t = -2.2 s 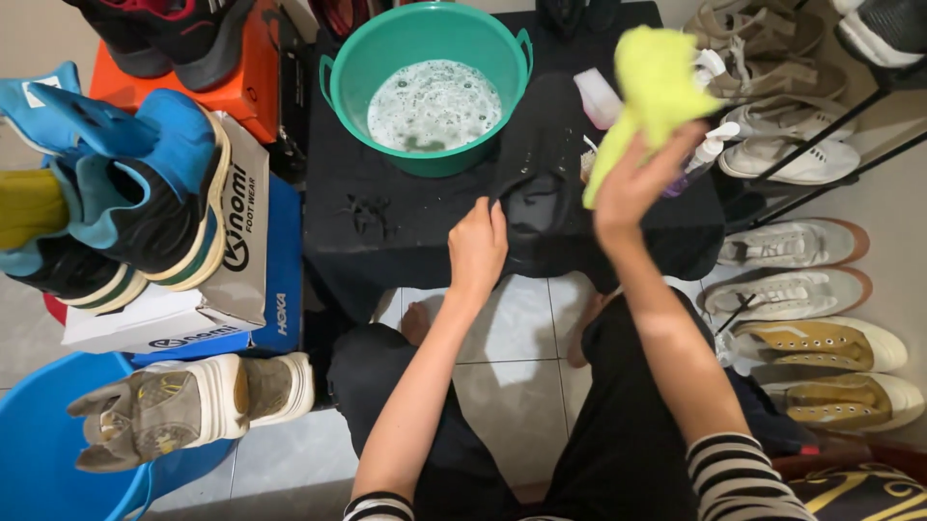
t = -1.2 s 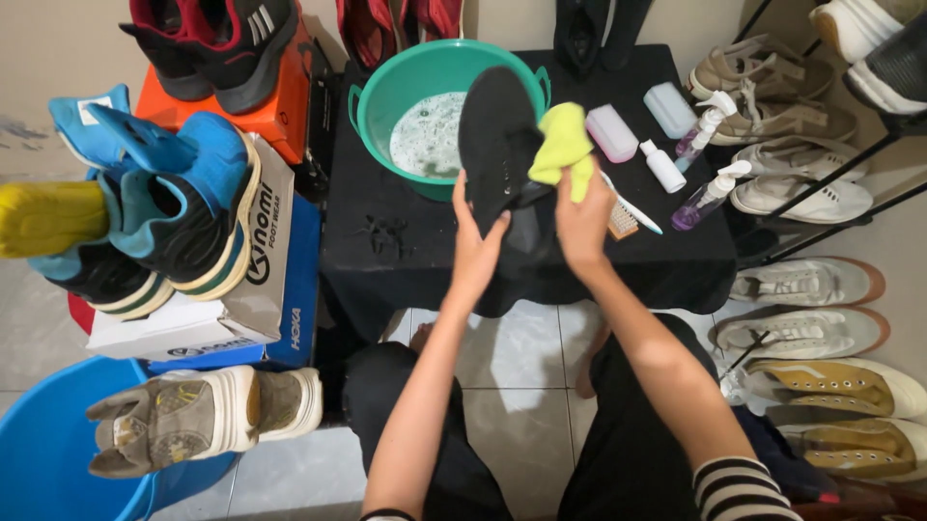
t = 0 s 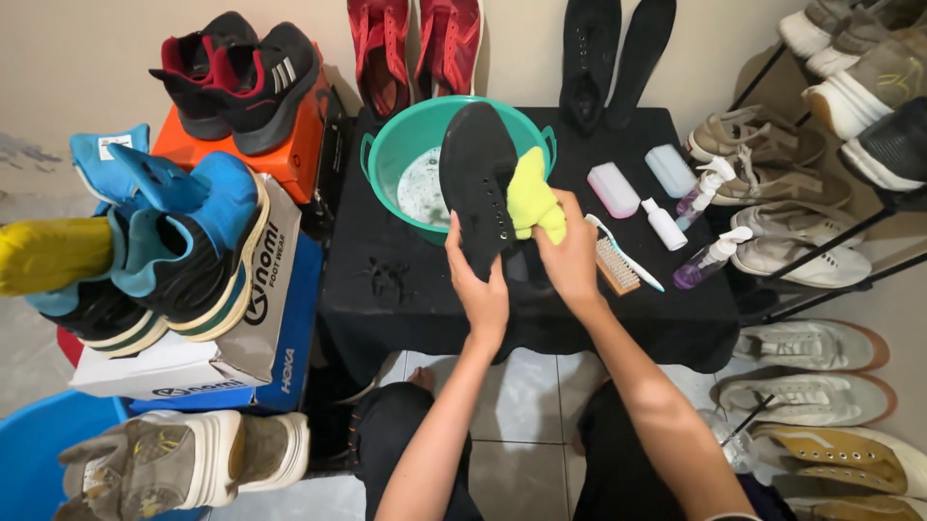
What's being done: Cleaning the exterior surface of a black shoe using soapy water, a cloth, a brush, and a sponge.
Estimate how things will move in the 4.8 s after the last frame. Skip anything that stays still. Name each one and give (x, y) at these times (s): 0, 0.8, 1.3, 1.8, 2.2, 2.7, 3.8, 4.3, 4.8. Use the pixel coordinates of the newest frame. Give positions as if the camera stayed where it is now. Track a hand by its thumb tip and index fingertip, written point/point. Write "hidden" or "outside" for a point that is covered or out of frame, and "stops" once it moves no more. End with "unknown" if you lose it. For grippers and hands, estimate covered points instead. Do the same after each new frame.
black laceless canvas shoe: (485, 191) (482, 185) (481, 174) (497, 180) (513, 194) (510, 202) (509, 211) (457, 193) (466, 196)
yellow cleaning cloth: (533, 197) (538, 186) (527, 198) (575, 179) (571, 186) (546, 200) (549, 185) (570, 208) (518, 256)
left hand: (499, 251)/(455, 213) (477, 224)/(441, 198) (490, 230)/(447, 195) (489, 229)/(455, 195) (492, 237)/(472, 201) (476, 228)/(476, 200) (457, 235)/(461, 213) (390, 207)/(430, 192) (403, 206)/(445, 194)
right hand: (535, 229)/(542, 193) (541, 202)/(544, 191) (526, 224)/(536, 190) (594, 190)/(599, 183) (573, 209)/(574, 187) (550, 233)/(578, 160) (566, 199)/(558, 157) (562, 224)/(558, 203) (515, 253)/(520, 218)

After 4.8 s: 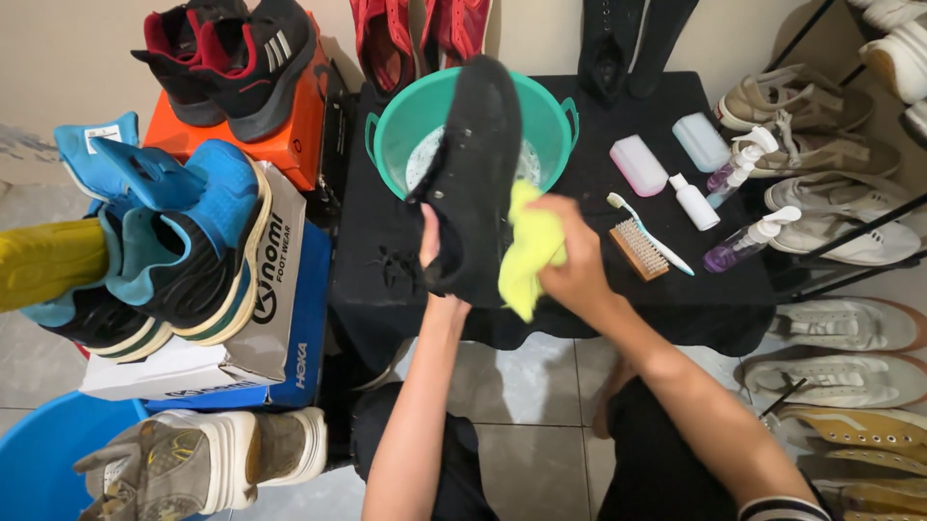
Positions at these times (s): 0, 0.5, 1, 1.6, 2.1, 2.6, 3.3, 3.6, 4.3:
black laceless canvas shoe: (472, 181) (494, 185) (441, 179) (529, 216) (533, 220) (580, 211) (541, 212) (539, 212) (534, 199)
yellow cleaning cloth: (530, 246) (553, 205) (519, 309) (604, 192) (592, 182) (664, 169) (600, 162) (643, 134) (541, 189)
left hand: (405, 195)/(450, 180) (436, 198)/(482, 190) (402, 194)/(452, 186) (474, 215)/(490, 232) (489, 251)/(494, 204) (533, 268)/(506, 214) (499, 269)/(491, 229) (486, 268)/(477, 232) (487, 250)/(480, 222)
right hand: (527, 243)/(532, 205) (557, 212)/(561, 164) (503, 307)/(504, 284) (619, 186)/(632, 146) (597, 189)/(643, 123) (660, 160)/(691, 141) (598, 177)/(618, 114) (653, 147)/(660, 112) (520, 221)/(502, 224)

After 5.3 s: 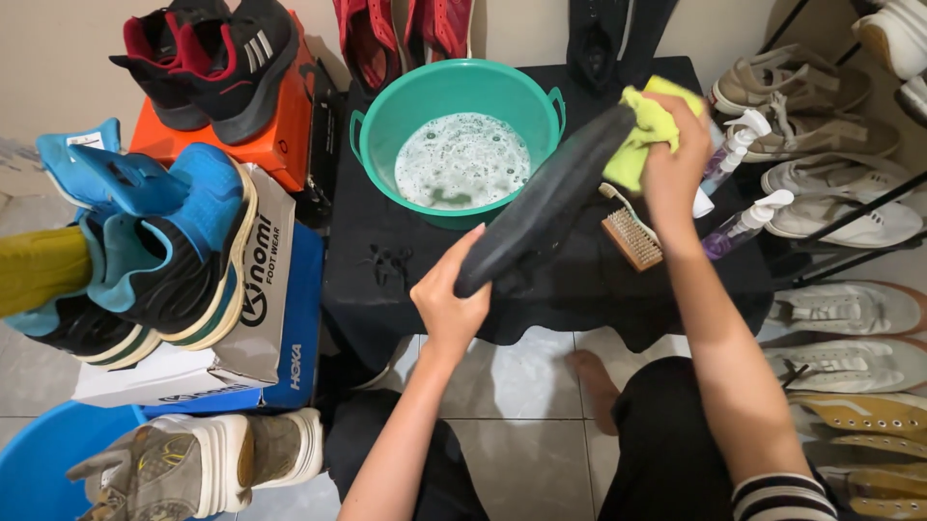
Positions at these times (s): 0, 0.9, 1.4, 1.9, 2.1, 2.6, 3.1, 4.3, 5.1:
black laceless canvas shoe: (547, 203) (540, 186) (546, 196) (521, 152) (522, 155) (511, 225) (427, 200) (478, 206) (552, 264)
yellow cleaning cloth: (649, 130) (709, 113) (643, 110) (581, 182) (592, 158) (620, 159) (563, 204) (584, 189) (614, 177)
left hand: (481, 274)/(477, 231) (483, 248)/(477, 228) (494, 249)/(484, 233) (496, 239)/(469, 209) (456, 228)/(494, 224) (457, 207)/(501, 205) (402, 196)/(409, 188) (411, 203)/(470, 187) (515, 217)/(561, 240)
right hand: (660, 147)/(643, 101) (709, 135)/(770, 87) (643, 124)/(640, 87) (555, 183)/(594, 149) (563, 179)/(593, 144) (642, 141)/(660, 115) (575, 207)/(558, 184) (595, 192)/(613, 152) (643, 189)/(657, 139)

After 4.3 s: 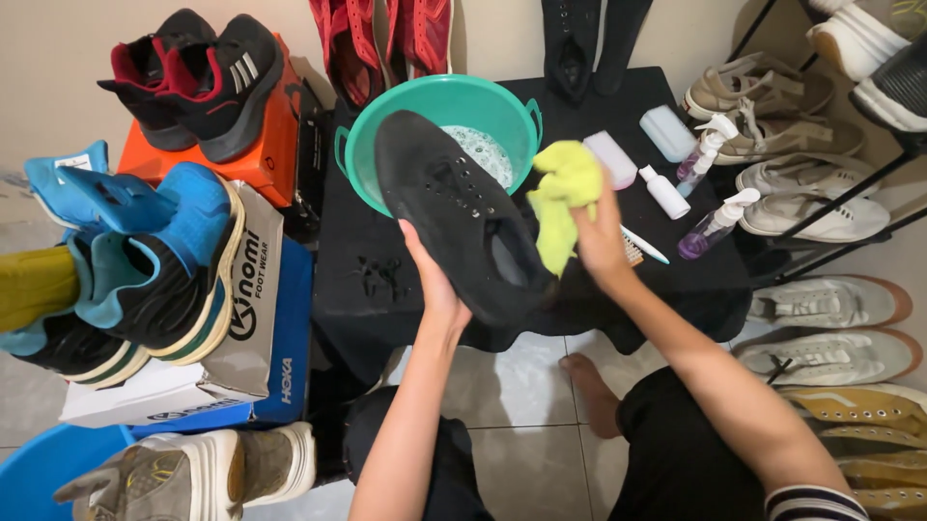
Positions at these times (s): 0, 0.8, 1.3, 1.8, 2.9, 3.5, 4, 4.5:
black laceless canvas shoe: (461, 214) (535, 268) (530, 299) (530, 283) (501, 261) (492, 242) (496, 257) (478, 259)
yellow cleaning cloth: (563, 195) (589, 182) (533, 209) (605, 178) (530, 242) (544, 240) (594, 188) (539, 229)
left hand: (394, 213)/(453, 197) (495, 223)/(543, 245) (491, 259)/(511, 243) (509, 257)/(516, 245) (512, 267)/(469, 221) (516, 269)/(445, 226) (497, 255)/(471, 233) (422, 217)/(478, 229)
right hand: (574, 197)/(589, 159) (616, 192)/(628, 145) (500, 253)/(494, 221) (615, 149)/(650, 120) (534, 258)/(516, 252) (538, 254)/(523, 246) (589, 188)/(569, 170) (546, 245)/(514, 234)

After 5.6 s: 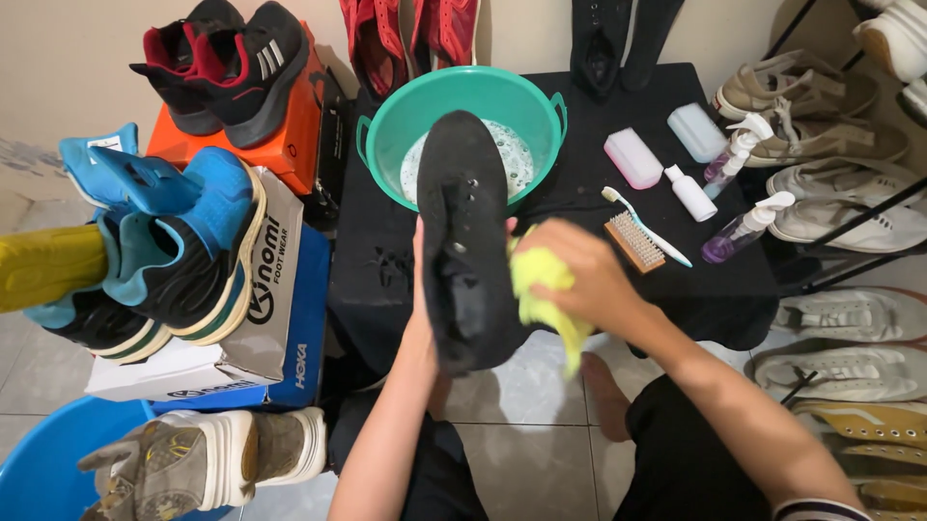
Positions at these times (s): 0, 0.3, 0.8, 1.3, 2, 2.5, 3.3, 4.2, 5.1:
black laceless canvas shoe: (466, 239) (482, 246) (532, 283) (473, 242) (561, 173) (559, 171) (536, 187) (532, 216) (554, 244)
yellow cleaning cloth: (546, 292) (555, 269) (622, 187) (539, 316) (564, 280) (527, 275) (501, 305) (540, 254) (627, 185)
left hand: (416, 208)/(481, 199) (425, 218)/(486, 224) (483, 232)/(512, 253) (418, 220)/(452, 210) (538, 264)/(492, 204) (481, 239)/(501, 232) (468, 251)/(487, 252) (477, 265)/(496, 260) (510, 281)/(520, 280)
right hand: (518, 288)/(523, 247) (539, 265)/(535, 230) (625, 182)/(640, 143) (514, 260)/(501, 236) (569, 228)/(585, 201) (517, 298)/(507, 299) (486, 327)/(477, 344) (515, 316)/(533, 254) (613, 198)/(602, 189)

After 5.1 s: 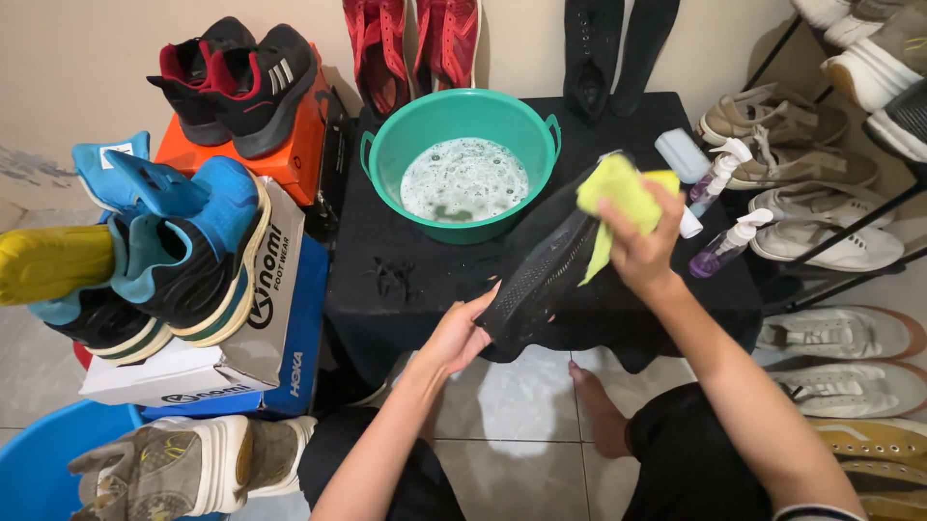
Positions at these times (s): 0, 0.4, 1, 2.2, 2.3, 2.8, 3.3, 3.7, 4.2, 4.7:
black laceless canvas shoe: (550, 253) (560, 248) (557, 253) (552, 231) (553, 232) (530, 253) (505, 240) (520, 243) (484, 224) (464, 214)
yellow cleaning cloth: (620, 200) (658, 190) (599, 235) (594, 246) (595, 246) (578, 254) (570, 307) (595, 211) (544, 297) (580, 206)
left hand: (507, 288)/(517, 288) (512, 275)/(524, 282) (508, 292)/(512, 282) (554, 302)/(520, 246) (549, 328)/(515, 235) (534, 257)/(506, 247) (483, 240)/(464, 234) (481, 241)/(478, 230) (455, 236)/(446, 220) (436, 230)/(431, 216)
right hand: (607, 212)/(596, 203) (703, 168)/(720, 137) (579, 239)/(606, 206) (577, 218)/(577, 205) (577, 220)/(580, 206) (550, 240)/(570, 212) (541, 276)/(542, 283) (614, 190)/(610, 179) (524, 282)/(520, 269) (623, 181)/(606, 166)

